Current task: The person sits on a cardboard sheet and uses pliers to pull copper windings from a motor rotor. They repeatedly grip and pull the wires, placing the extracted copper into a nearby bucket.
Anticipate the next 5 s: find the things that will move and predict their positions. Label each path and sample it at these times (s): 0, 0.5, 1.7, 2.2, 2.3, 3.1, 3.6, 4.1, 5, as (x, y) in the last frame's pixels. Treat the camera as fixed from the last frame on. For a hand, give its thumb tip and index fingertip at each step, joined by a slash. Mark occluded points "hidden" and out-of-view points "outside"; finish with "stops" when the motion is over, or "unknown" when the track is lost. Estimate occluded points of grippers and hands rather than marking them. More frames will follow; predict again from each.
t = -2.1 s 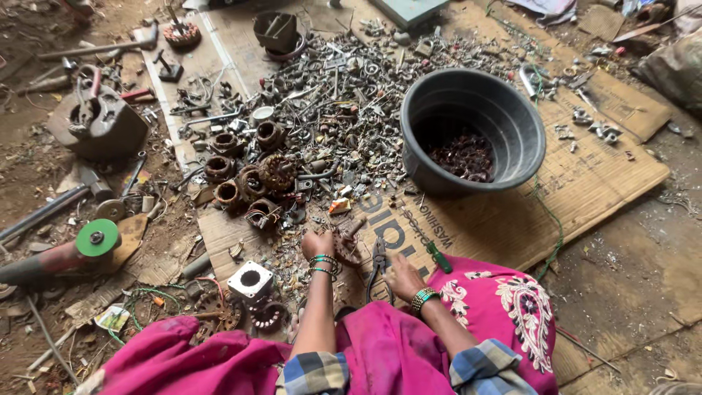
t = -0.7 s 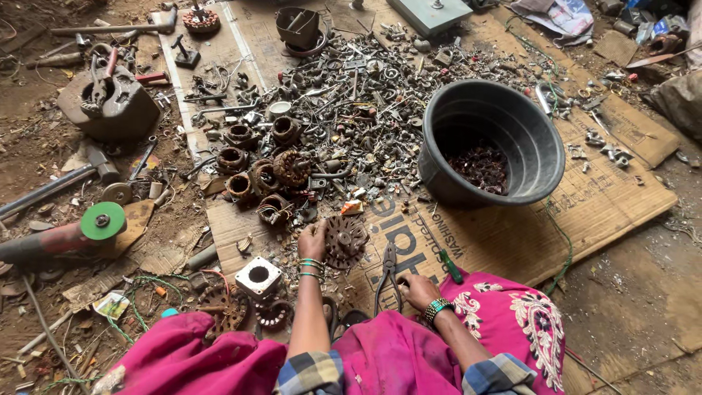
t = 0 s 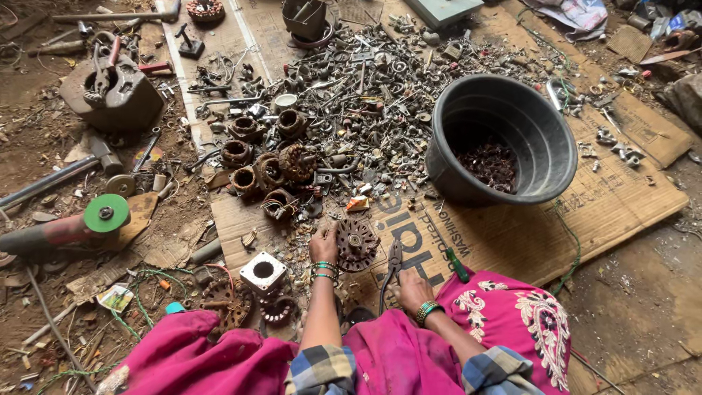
round slotted motor rotor: (354, 245) (352, 246) (360, 240) (361, 240) (361, 241) (366, 246) (370, 243) (372, 246) (340, 248)
dark metal pliers: (393, 269) (394, 267) (410, 268) (397, 270) (390, 267) (393, 266) (395, 264) (393, 267) (376, 276)
left hand: (336, 220)/(329, 223) (338, 222)/(326, 227) (337, 218)/(332, 228) (338, 221)/(332, 231) (339, 221)/(335, 232) (346, 227)/(339, 237) (352, 229)/(346, 242) (352, 230)/(349, 243) (315, 226)/(317, 236)
right hand: (389, 285)/(404, 281) (385, 287)/(397, 289) (411, 271)/(396, 262) (395, 284)/(387, 283) (393, 287)/(385, 287) (390, 285)/(389, 286) (397, 283)/(403, 277) (390, 282)/(404, 282) (382, 292)/(375, 287)

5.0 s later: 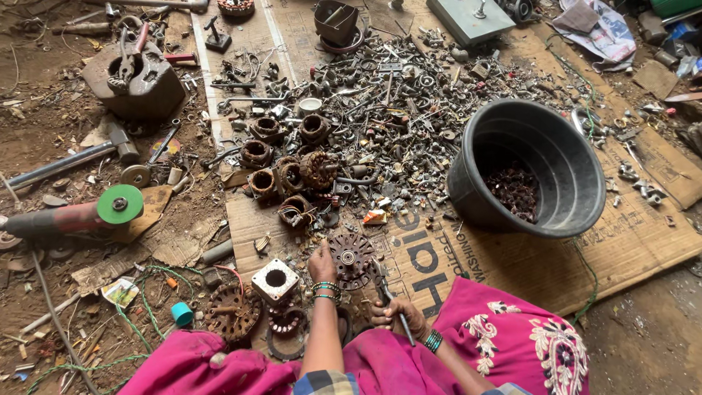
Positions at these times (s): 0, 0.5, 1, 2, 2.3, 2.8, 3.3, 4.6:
round slotted motor rotor: (349, 260) (339, 263) (342, 262) (381, 258) (379, 256) (373, 254) (372, 256) (381, 259)
dark metal pliers: (386, 294) (375, 300) (380, 297) (399, 291) (400, 287) (404, 289) stops
left hand: (326, 235)/(326, 245) (318, 235)/(320, 255) (317, 235)/(322, 248) (365, 245)/(351, 252) (363, 242)/(357, 251) (353, 234)/(350, 245) (357, 227)/(356, 241) (369, 235)/(363, 243)
right hand: (391, 311)/(384, 306) (380, 318)/(371, 309) (379, 305)/(369, 307) (387, 296)/(394, 298) (395, 294)/(394, 297) (402, 300)/(398, 300) (412, 308)/(413, 296) (414, 323)/(410, 305)

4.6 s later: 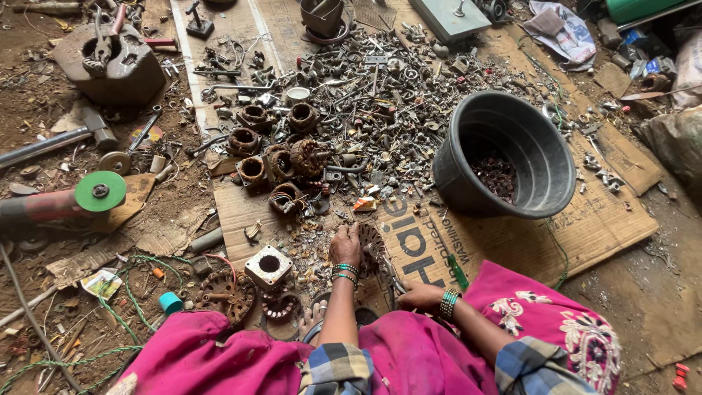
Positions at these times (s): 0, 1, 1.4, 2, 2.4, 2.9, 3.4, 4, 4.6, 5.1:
round slotted motor rotor: (367, 247) (374, 249) (372, 248) (356, 243) (345, 248) (332, 246) (344, 244) (358, 241) (349, 241) (346, 243)
dark metal pliers: (392, 279) (399, 283) (401, 279) (395, 276) (389, 282) (376, 270) (385, 281) (393, 276) (384, 270) (380, 276)
left hand: (357, 224)/(350, 231) (368, 227)/(359, 235) (366, 226)/(358, 235) (335, 217)/(335, 227) (332, 218)/(328, 226) (315, 220)/(313, 236) (331, 216)/(325, 225) (344, 216)/(337, 226) (333, 213)/(329, 222) (332, 213)/(327, 228)
right hand: (401, 307)/(396, 290) (408, 289)/(409, 293) (403, 292)/(408, 298) (402, 296)/(405, 290) (404, 303)/(398, 290) (388, 287)/(376, 278) (396, 303)/(387, 292) (406, 295)/(408, 297) (401, 296)/(391, 283) (395, 301)/(387, 275)

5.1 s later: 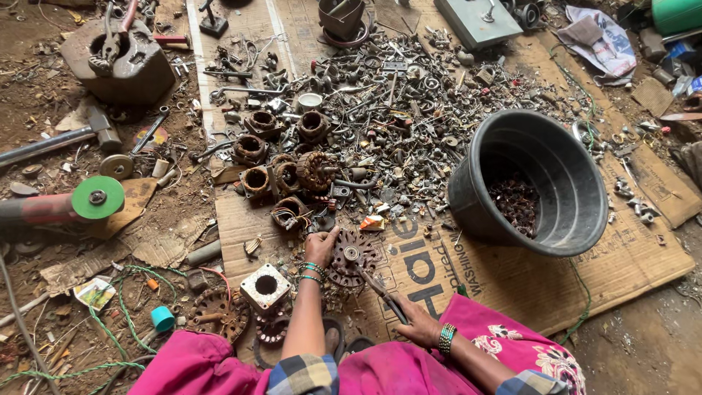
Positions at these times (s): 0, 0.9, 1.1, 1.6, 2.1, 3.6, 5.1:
dark metal pliers: (385, 297) (382, 297) (385, 288) (386, 296) (393, 298) (406, 305) (406, 305)
left hand: (339, 227)/(333, 241) (333, 225)/(327, 240) (319, 227)/(319, 237) (327, 224)/(323, 244) (342, 225)/(338, 233) (332, 229)/(326, 236) (338, 228)/(331, 237)
right hand: (399, 326)/(392, 296) (389, 324)/(379, 316) (393, 313)/(380, 305) (393, 320)/(384, 306) (415, 309)/(411, 305) (526, 221)/(549, 215) (375, 276)/(381, 262)

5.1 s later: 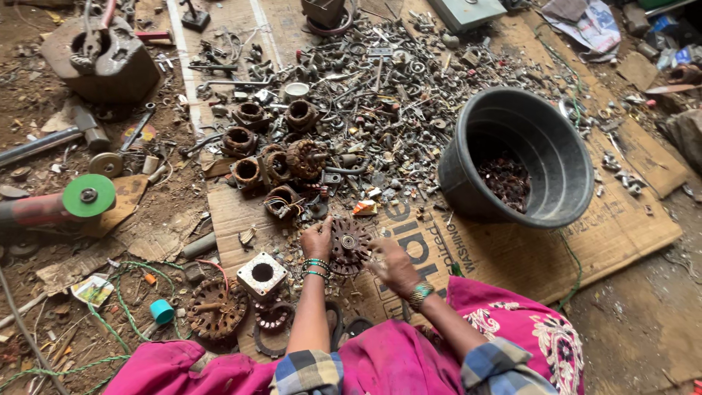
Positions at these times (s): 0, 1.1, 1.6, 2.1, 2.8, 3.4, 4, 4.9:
dark metal pliers: (399, 287) (410, 254) (395, 279) (386, 270) (384, 269) (379, 277) (366, 291) (373, 282)
right hand: (370, 260)/(375, 245) (417, 273)/(404, 268) (385, 291)/(383, 294) (383, 300)/(393, 288) (390, 296)/(403, 269) (384, 306)/(382, 292) (376, 320)/(371, 305) (369, 299)/(372, 313)

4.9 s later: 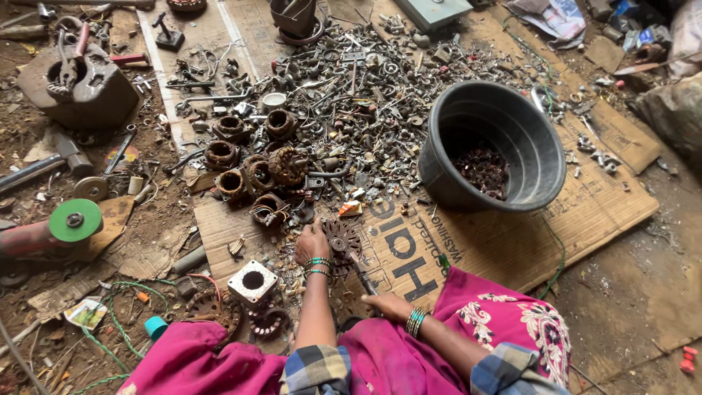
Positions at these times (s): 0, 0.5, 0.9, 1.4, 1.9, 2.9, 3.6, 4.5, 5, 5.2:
round slotted motor rotor: (339, 245) (336, 248) (312, 250) (307, 253) (326, 249) (339, 245) (339, 243) (338, 243) (326, 241) (322, 242)
dark metal pliers: (365, 281) (359, 284) (346, 283) (375, 249) (400, 274) (407, 282) stops
green-handled screwdriver: (443, 260) (443, 260) (443, 260) (443, 260) (443, 260) (443, 260) (438, 260) (387, 284) (370, 286) (367, 287)
clump of copper winding: hidden hidden hidden (374, 215) (378, 254) (470, 145) hidden hidden hidden hidden
left hand: (318, 218)/(315, 227) (321, 218)/(317, 227) (294, 216)/(293, 232) (288, 224)/(290, 242) (305, 219)/(303, 231) (317, 214)/(317, 229) (314, 215)/(315, 226) (322, 218)/(308, 230) (305, 217)/(304, 239) (303, 218)/(300, 246)
right hand: (363, 297)/(368, 311) (362, 318)/(366, 323) (352, 301)/(346, 296) (381, 274)/(367, 272) (413, 291)/(421, 293) (468, 183)/(474, 177) (434, 267)/(442, 267) (392, 294)/(390, 276) (371, 292)/(372, 284) (365, 299)/(369, 284)

